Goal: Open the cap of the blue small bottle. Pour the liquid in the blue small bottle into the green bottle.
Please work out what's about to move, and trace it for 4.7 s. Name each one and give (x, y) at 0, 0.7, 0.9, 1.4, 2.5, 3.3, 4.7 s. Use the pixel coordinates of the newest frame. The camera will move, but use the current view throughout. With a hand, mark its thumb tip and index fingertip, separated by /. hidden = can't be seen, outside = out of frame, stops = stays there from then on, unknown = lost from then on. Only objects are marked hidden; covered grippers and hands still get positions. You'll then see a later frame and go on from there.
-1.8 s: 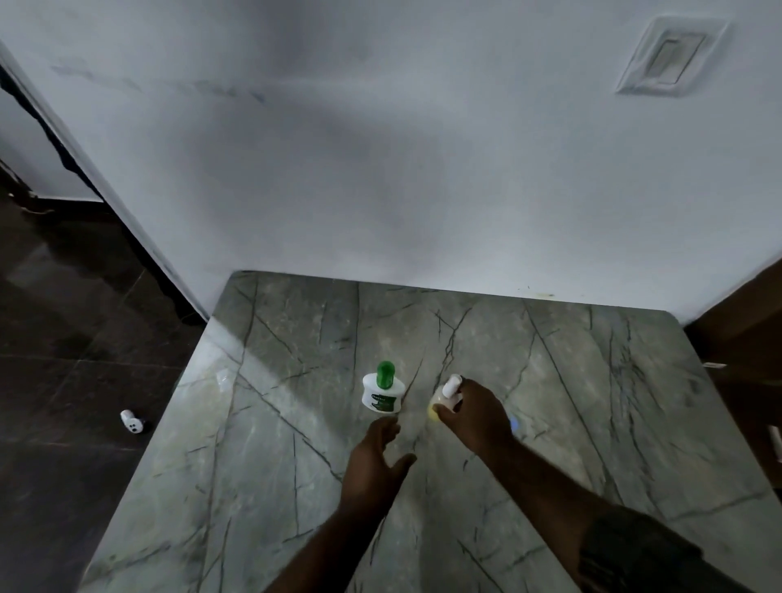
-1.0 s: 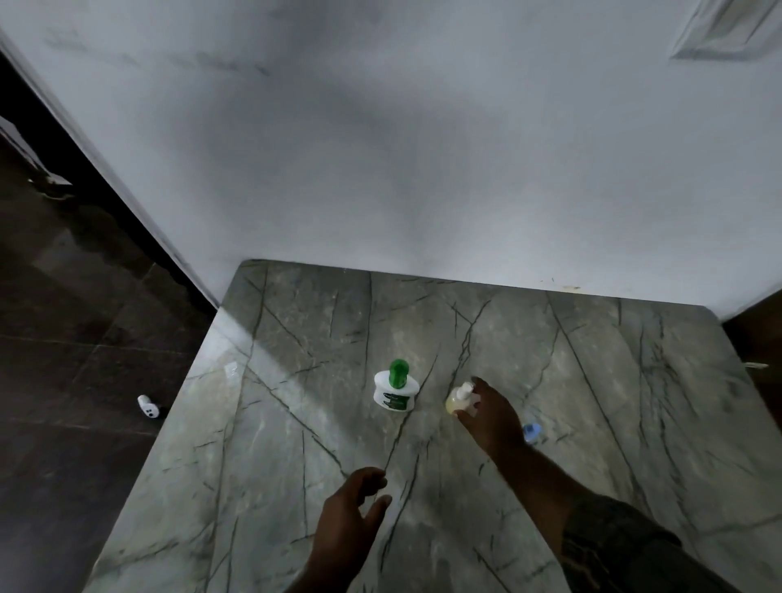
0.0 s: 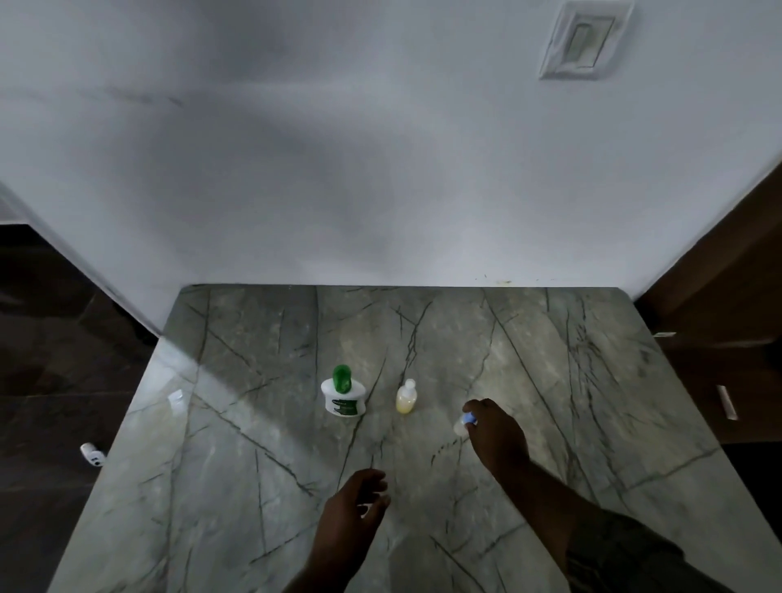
small clear spray bottle (blue-capped): (463, 427) (402, 458) (401, 457) (403, 458) (350, 475) (341, 405) (341, 412)
blue spray cap with dip tube: (469, 419) (410, 444) (403, 443) (411, 444) (399, 429) hidden (399, 423)
left hand: (387, 501)/(386, 479) (420, 461)/(415, 451) (423, 455)/(418, 448) (421, 456)/(416, 444) (363, 482)/(348, 474) (352, 405)/(354, 411) (354, 411)/(355, 417)
right hand: (473, 420)/(464, 407) (393, 443)/(409, 444) (403, 445)/(403, 441) (405, 452)/(404, 446) (398, 429)/(407, 434) (343, 376)/(339, 364) (339, 382)/(341, 378)

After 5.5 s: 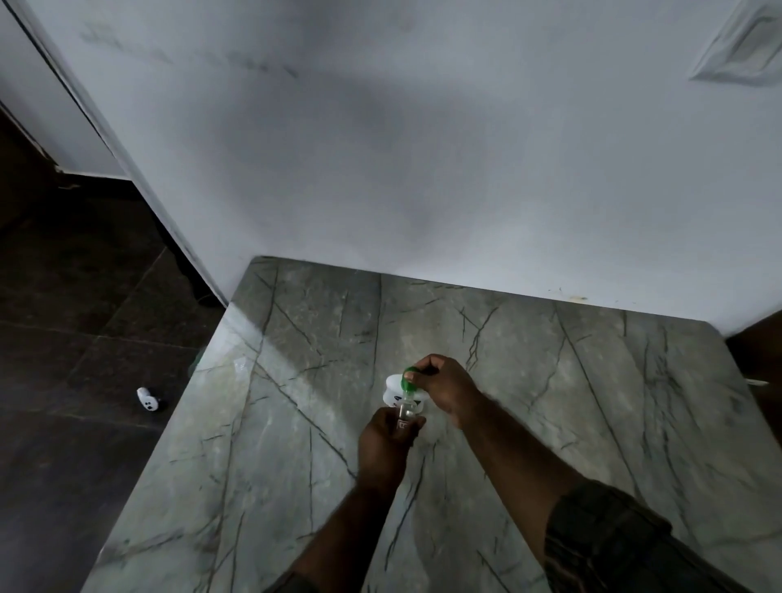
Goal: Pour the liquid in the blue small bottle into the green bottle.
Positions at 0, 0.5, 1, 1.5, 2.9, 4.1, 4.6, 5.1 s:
right hand: (406, 375)/(410, 374) (407, 377)/(414, 378) (409, 377)/(418, 380) (411, 376)/(420, 377) (412, 367)/(422, 369) stops

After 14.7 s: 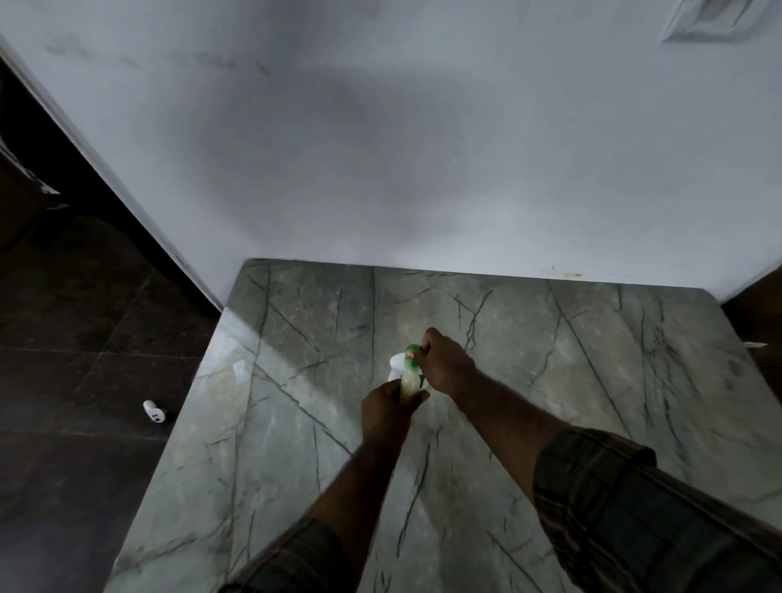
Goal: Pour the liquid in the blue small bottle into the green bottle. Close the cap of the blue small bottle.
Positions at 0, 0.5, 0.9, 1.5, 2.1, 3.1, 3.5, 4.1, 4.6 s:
small clear spray bottle (blue-capped): (411, 384) (410, 380) (411, 379) (412, 379) (408, 379) (412, 388) (416, 403) (429, 415) (428, 413)
blue spray cap with dip tube: (469, 415) (469, 415) (469, 415) (469, 415) (469, 415) (462, 427) (502, 427) (485, 352) (486, 341)
left hand: (425, 392)/(412, 388) (427, 388)/(412, 384) (426, 388)/(414, 386) (428, 388)/(414, 385) (426, 391)/(415, 384) (431, 400)/(422, 392) (435, 417)/(418, 400) (448, 429)/(426, 407) (446, 430)/(426, 406)
right hand: (409, 348)/(423, 352) (409, 342)/(424, 345) (410, 344)/(423, 346) (411, 342)/(427, 349) (533, 375)/(535, 384) (458, 425)/(464, 425) (495, 430)/(495, 416) (468, 353)/(467, 359) (470, 343)/(468, 349)

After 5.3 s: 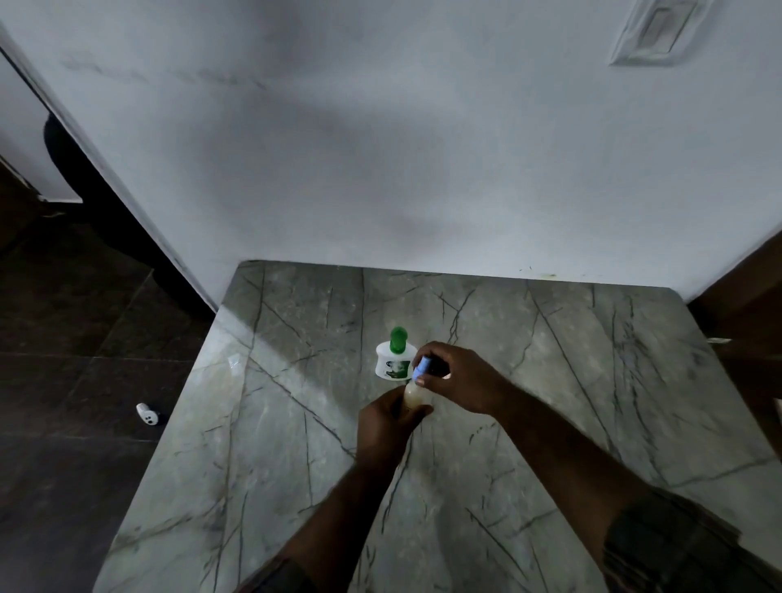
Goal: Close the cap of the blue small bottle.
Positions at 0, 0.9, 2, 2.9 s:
small clear spray bottle (blue-capped): (415, 395) (426, 401) (430, 410) (494, 376)
blue spray cap with dip tube: (422, 368) (437, 373) (438, 388) (505, 361)
left hand: (429, 408)/(416, 389) (442, 414)/(430, 395) (445, 423)/(440, 407) (454, 427)/(434, 403)
right hand: (417, 380)/(417, 369) (415, 377)/(445, 386) (419, 394)/(437, 389) (492, 383)/(497, 371)

